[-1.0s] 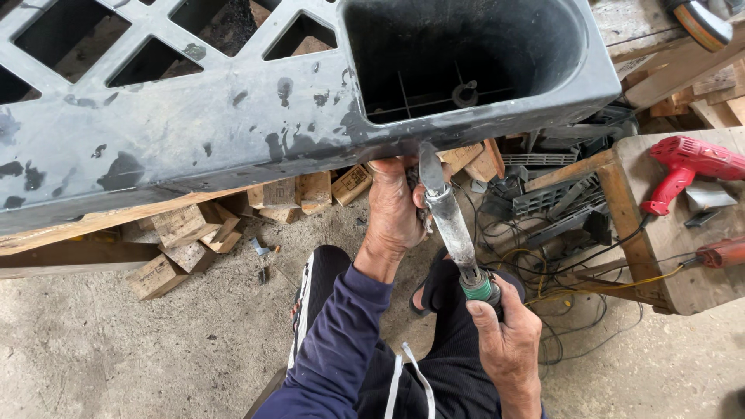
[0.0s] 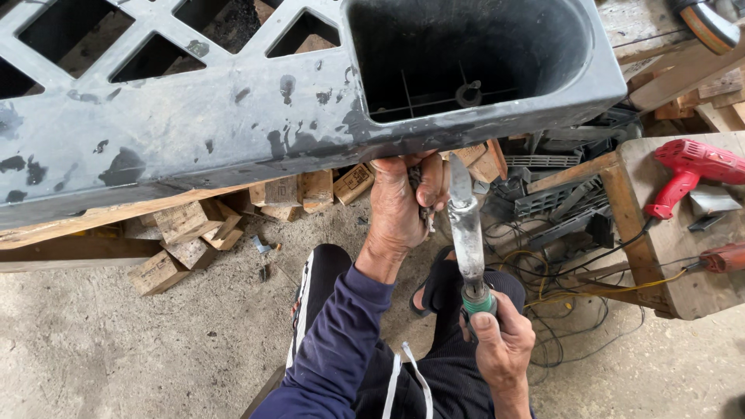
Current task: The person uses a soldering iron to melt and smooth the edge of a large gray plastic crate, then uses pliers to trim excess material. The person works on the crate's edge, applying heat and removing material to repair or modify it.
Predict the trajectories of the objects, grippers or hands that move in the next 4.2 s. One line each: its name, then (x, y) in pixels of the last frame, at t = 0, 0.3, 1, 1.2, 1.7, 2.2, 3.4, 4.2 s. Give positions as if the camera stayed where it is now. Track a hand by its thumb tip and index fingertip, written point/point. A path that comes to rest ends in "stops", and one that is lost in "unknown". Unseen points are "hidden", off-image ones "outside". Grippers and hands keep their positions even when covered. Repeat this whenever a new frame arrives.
soldering iron with green handle: (468, 247) (455, 249) (451, 240) (448, 238) (447, 238) (448, 240) stops
left hand: (381, 162)/(441, 153) (380, 160)/(441, 152) (379, 159)/(432, 162) (378, 160)/(426, 163) (376, 160)/(435, 163) (378, 162)/(438, 169) (382, 161)/(444, 149) (382, 166)/(447, 162)
right hand: (479, 313)/(469, 293) (467, 314)/(465, 295) (465, 304)/(463, 288) stops

